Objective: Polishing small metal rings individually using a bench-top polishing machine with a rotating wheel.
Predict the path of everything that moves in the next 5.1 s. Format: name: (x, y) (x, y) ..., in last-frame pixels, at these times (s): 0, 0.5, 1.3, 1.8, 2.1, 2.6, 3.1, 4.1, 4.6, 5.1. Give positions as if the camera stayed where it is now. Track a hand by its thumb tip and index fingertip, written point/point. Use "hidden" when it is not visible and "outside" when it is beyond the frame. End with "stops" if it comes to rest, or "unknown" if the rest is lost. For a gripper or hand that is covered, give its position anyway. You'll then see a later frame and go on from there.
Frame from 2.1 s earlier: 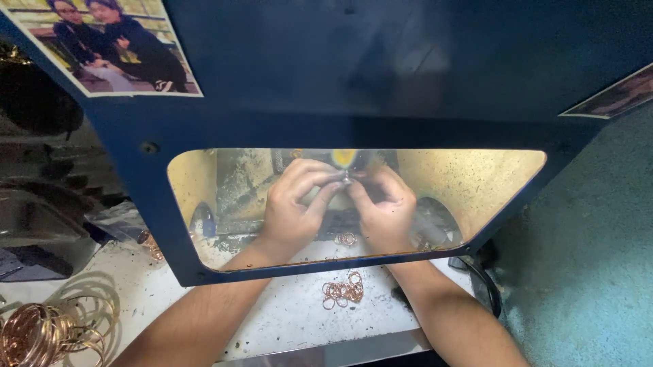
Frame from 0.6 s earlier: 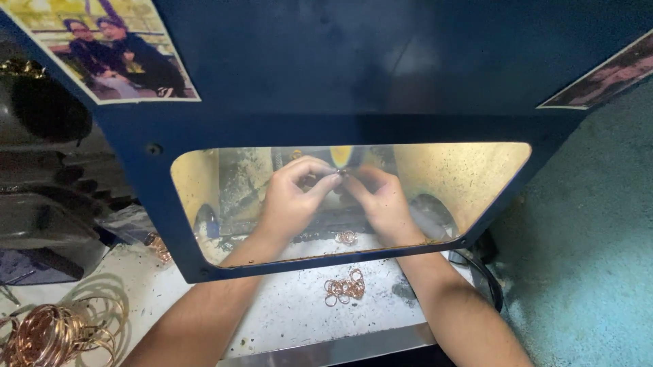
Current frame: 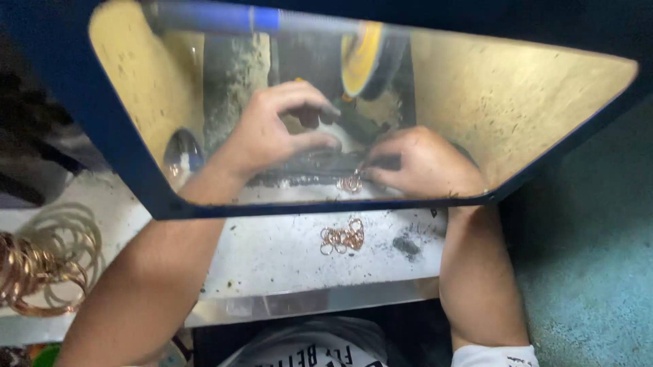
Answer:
left hand: (340, 145)/(332, 115) (342, 191)/(346, 173) outside unknown
right hand: (367, 173)/(363, 164) (355, 176)/(362, 167) (363, 141)/(356, 133) (367, 119)/(368, 110) (374, 116)/(374, 86) (356, 131)/(360, 80) (351, 130)/(361, 74) (349, 130)/(363, 74) (342, 128)/(357, 74) (347, 125)/(356, 73)

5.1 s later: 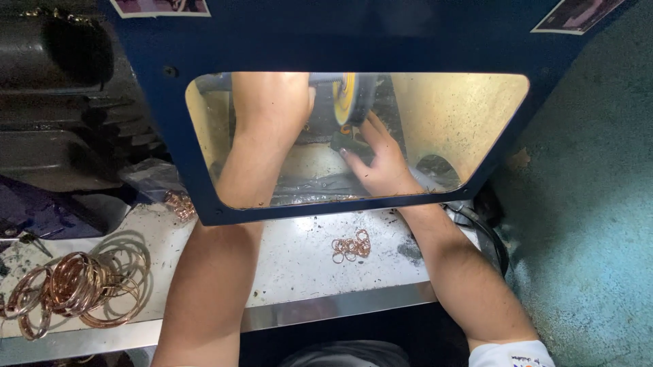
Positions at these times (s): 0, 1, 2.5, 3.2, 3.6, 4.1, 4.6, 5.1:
yellow buffing wheel: (353, 98) (347, 100) (363, 94) (363, 94) (406, 82) (379, 91) (370, 94) (366, 99)
left hand: (307, 70)/(298, 78) (300, 63)/(292, 68) (301, 66)/(294, 66) (304, 67)/(297, 66) (304, 67)/(298, 63) (305, 68)/(299, 64) (305, 71)/(299, 64) (308, 92)/(303, 67)
right hand: (342, 149)/(344, 109) (325, 94)/(322, 84) (341, 84)/(333, 77) (370, 79)/(349, 88) (418, 55)/(412, 54) (372, 82)/(399, 67) (362, 104)/(389, 77) (396, 109)/(390, 79)

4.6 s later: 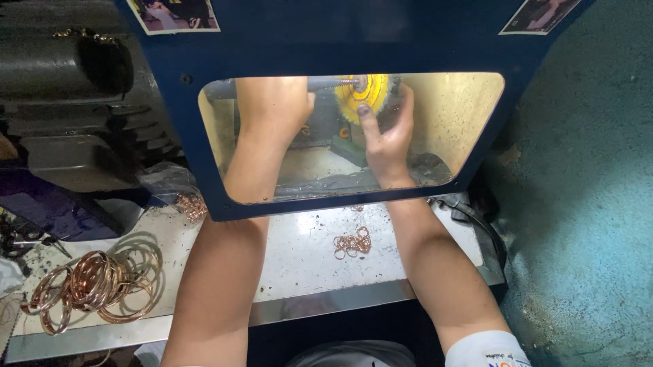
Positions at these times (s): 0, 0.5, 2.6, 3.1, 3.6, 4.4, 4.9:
yellow buffing wheel: (367, 96) (363, 100) (346, 108) stops
green polishing compound bar: (350, 151) (350, 151) (350, 151) (341, 148) (333, 144) (366, 138) (348, 150)
left hand: (307, 78)/(301, 72) (310, 98)/(305, 74) (147, 345)/outside (314, 335)/(297, 339) (327, 148)/(319, 138) (330, 158)/(329, 150) (329, 224)/(337, 214)
right hand: (360, 106)/(385, 80) (391, 109)/(386, 82) (375, 92)/(375, 83) (345, 160)/(344, 132) (319, 151)/(328, 139) (352, 131)/(357, 123) (341, 159)/(343, 141)

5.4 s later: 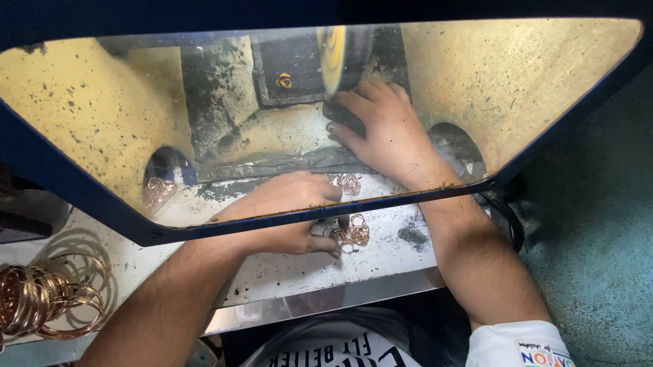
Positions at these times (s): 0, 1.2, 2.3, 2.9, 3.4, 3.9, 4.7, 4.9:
small copper ring: hidden (334, 102) (330, 99) (329, 107) (333, 123) (321, 100) (327, 88) (328, 86)
left hand: (347, 257)/(333, 228) (331, 109)/(331, 97) (322, 93)/(326, 87) (322, 103)/(324, 101) (323, 125)/(324, 122) (317, 101)/(317, 97) (325, 87)/(327, 81) (323, 85)/(324, 78)
right hand: (331, 126)/(336, 102) (335, 101)/(338, 95) (334, 103)/(338, 104) (339, 107)/(337, 105) (333, 123)/(337, 114) (340, 120)/(345, 114) (321, 98)/(320, 104) (319, 100)/(323, 108)

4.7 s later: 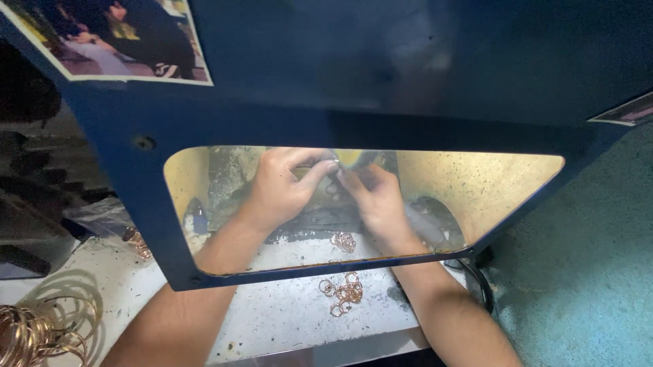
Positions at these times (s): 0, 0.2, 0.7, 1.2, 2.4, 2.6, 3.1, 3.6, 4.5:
small copper ring: (338, 163) (338, 162) (341, 166) (340, 181) (339, 191) (335, 185) (337, 182) (340, 175) (343, 191)
left hand: (338, 163)/(339, 159) (335, 162)/(336, 156) (340, 162)/(344, 155) (344, 191)/(344, 164) (329, 187)/(332, 187) (330, 184)/(337, 181) (333, 183)/(339, 181) (337, 176)/(340, 172) (340, 191)/(343, 190)
right hand: (331, 170)/(327, 174) (330, 171)/(329, 177) (334, 176)/(337, 174) (339, 188)/(341, 186) (339, 190)/(347, 182) (359, 182)/(357, 176) (339, 184)/(349, 180) (339, 174)/(349, 171) (350, 183)/(350, 182)

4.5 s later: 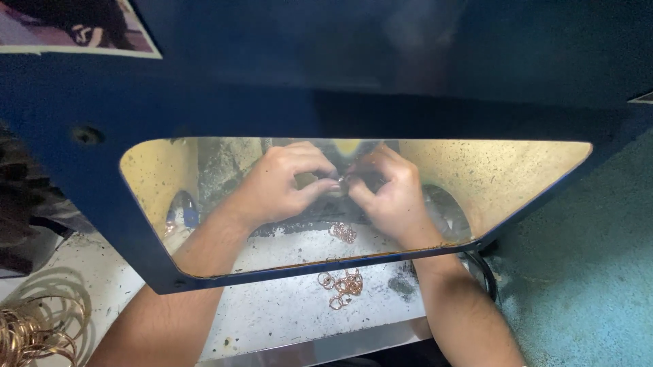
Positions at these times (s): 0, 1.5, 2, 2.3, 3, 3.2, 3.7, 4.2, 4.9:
small copper ring: (341, 180) (334, 158) (335, 155) (335, 154) (340, 175) (339, 178) (335, 180) (335, 173) (337, 156)
left hand: (337, 181)/(341, 180) (337, 156)/(339, 143) (336, 153)/(337, 147) (336, 151)/(337, 144) (336, 171)/(343, 160) (336, 173)/(346, 166) (331, 180)/(339, 176) (330, 171)/(341, 163) (333, 152)/(341, 145)
right hand: (348, 173)/(348, 171) (337, 166)/(337, 162) (338, 158)/(333, 161) (340, 159)/(334, 165) (344, 181)/(344, 176) (348, 176)/(347, 171) (336, 192)/(345, 182) (342, 173)/(350, 168) (334, 166)/(336, 163)

